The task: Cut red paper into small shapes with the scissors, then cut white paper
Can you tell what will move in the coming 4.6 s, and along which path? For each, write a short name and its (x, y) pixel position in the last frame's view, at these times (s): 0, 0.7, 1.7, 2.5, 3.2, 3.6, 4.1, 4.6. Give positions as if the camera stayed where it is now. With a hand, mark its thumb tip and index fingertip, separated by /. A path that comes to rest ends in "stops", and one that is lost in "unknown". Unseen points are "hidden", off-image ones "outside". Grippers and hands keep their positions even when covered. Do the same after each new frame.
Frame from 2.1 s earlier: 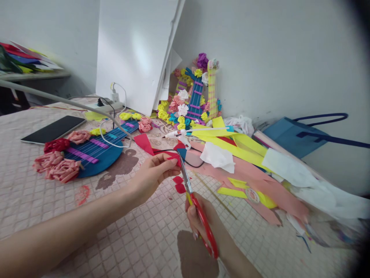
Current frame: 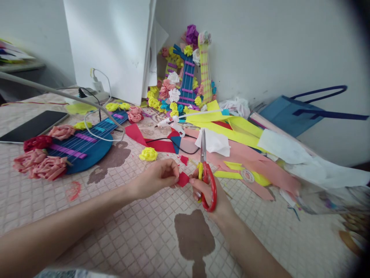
left hand: (180, 181)/(178, 178) (179, 180)/(181, 180) (185, 184)/(181, 184) (185, 187)/(180, 177) (188, 187)/(183, 180) (188, 181)/(184, 186) stops

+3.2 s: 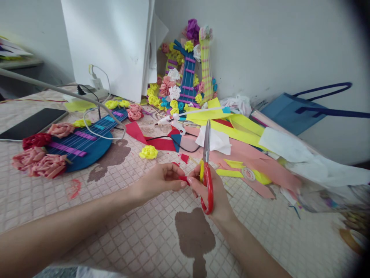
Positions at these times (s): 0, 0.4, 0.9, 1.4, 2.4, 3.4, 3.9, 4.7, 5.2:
small red paper piece: (184, 179) (186, 181) (186, 180) (185, 182) (185, 180) (185, 184) (188, 187) (186, 179) (185, 181)
left hand: (188, 185)/(184, 179) (189, 180)/(184, 184) (188, 178)/(183, 183) (187, 180)/(183, 183) (191, 181)/(184, 185) (191, 184)/(186, 188) (193, 188)/(189, 192) (190, 180)/(184, 184) (190, 180)/(184, 185)

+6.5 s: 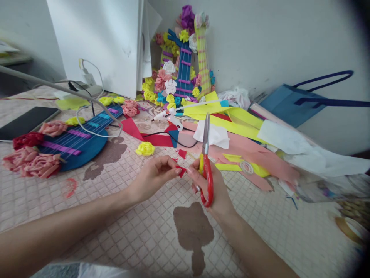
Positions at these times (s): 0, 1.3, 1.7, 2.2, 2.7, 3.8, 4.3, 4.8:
scissors with red and yellow handles: (205, 158) (198, 160) (201, 159) (193, 164) (193, 164) (197, 161) (198, 161) (184, 174)
small red paper piece: (181, 171) (181, 180) (182, 176) (180, 174) (180, 173) (177, 169) (172, 162) (158, 139)
left hand: (182, 171)/(179, 175) (186, 174)/(178, 179) (184, 174)/(178, 177) (183, 173)/(179, 176) (182, 172)/(177, 175) (182, 171)/(178, 174) (178, 162)/(174, 166) (165, 142)/(160, 146)
right hand: (188, 168)/(194, 169) (183, 175)/(190, 172) (184, 170)/(191, 170) (177, 181)/(186, 174) (177, 181)/(186, 174) (181, 173)/(189, 171) (185, 170)/(189, 173) (175, 183)/(178, 187)

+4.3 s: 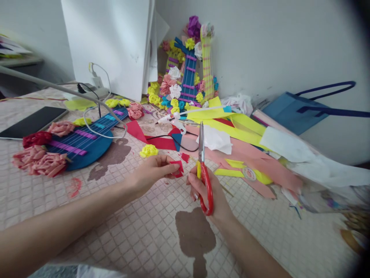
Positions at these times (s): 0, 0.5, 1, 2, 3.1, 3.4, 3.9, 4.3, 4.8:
scissors with red and yellow handles: (202, 165) (188, 179) (186, 181) (185, 180) (185, 181) (184, 181) (203, 169) stops
small red paper piece: (176, 166) (164, 142) (162, 141) (163, 141) (161, 141) (162, 141) (179, 181) stops
left hand: (182, 166)/(178, 170) (171, 146)/(165, 150) (168, 142)/(162, 146) (167, 142)/(162, 146) (167, 141)/(161, 145) (167, 141)/(161, 146) (180, 185)/(176, 187) (183, 183)/(178, 188) (187, 177)/(181, 181)
right hand: (189, 174)/(193, 177) (179, 187)/(181, 191) (177, 190)/(182, 194) (176, 190)/(184, 195) (176, 190)/(184, 195) (174, 188)/(183, 196) (183, 184)/(192, 178) (184, 183)/(192, 179) (184, 181)/(192, 179)

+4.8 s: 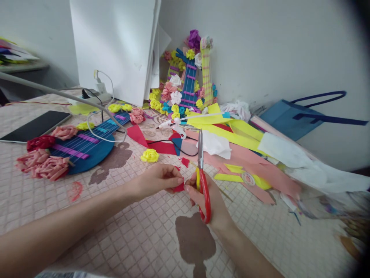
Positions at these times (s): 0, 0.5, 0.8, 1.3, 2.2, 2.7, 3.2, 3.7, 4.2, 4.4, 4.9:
scissors with red and yellow handles: (202, 173) (203, 173) (191, 182) (188, 186) (188, 186) (202, 173) (205, 172) (207, 170) stops
small red paper piece: (179, 186) (181, 184) (174, 167) (169, 159) (169, 160) (178, 178) (181, 184) (182, 181) stops
left hand: (187, 181)/(181, 185) (187, 183)/(180, 186) (178, 164)/(172, 168) (174, 159)/(168, 163) (172, 158)/(167, 161) (182, 176)/(177, 179) (187, 183)/(182, 187) (188, 179)/(181, 185) (188, 177)/(183, 186) (190, 185)/(182, 187) (187, 181)/(180, 184)
right hand: (185, 185)/(192, 184) (185, 183)/(193, 184) (182, 189)/(185, 195) (179, 197)/(186, 200) (179, 194)/(188, 200) (187, 184)/(191, 186) (186, 187)/(192, 183) (187, 184)/(194, 182) (188, 182)/(194, 180) stops

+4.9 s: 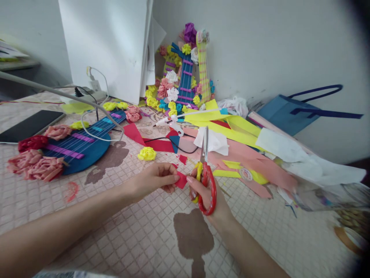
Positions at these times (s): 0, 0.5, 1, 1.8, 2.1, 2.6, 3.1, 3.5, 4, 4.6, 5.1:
left hand: (184, 178)/(177, 182) (179, 183)/(185, 174) (175, 178)/(183, 182) (183, 181)/(178, 175) (183, 183)/(179, 174) (185, 186)/(180, 178) (185, 176)/(180, 183) (190, 186)/(184, 191) (191, 202)/(188, 197) (183, 174)/(178, 179) (185, 173)/(180, 180)
right hand: (187, 177)/(192, 177) (188, 178)/(193, 177) (185, 180)/(190, 180) (184, 182)/(189, 180) (186, 179)/(190, 178) (179, 183)/(189, 179) (185, 178)/(192, 177) (185, 178)/(193, 177) (185, 179)/(193, 177) (188, 176)/(192, 175) (183, 181)/(190, 178)

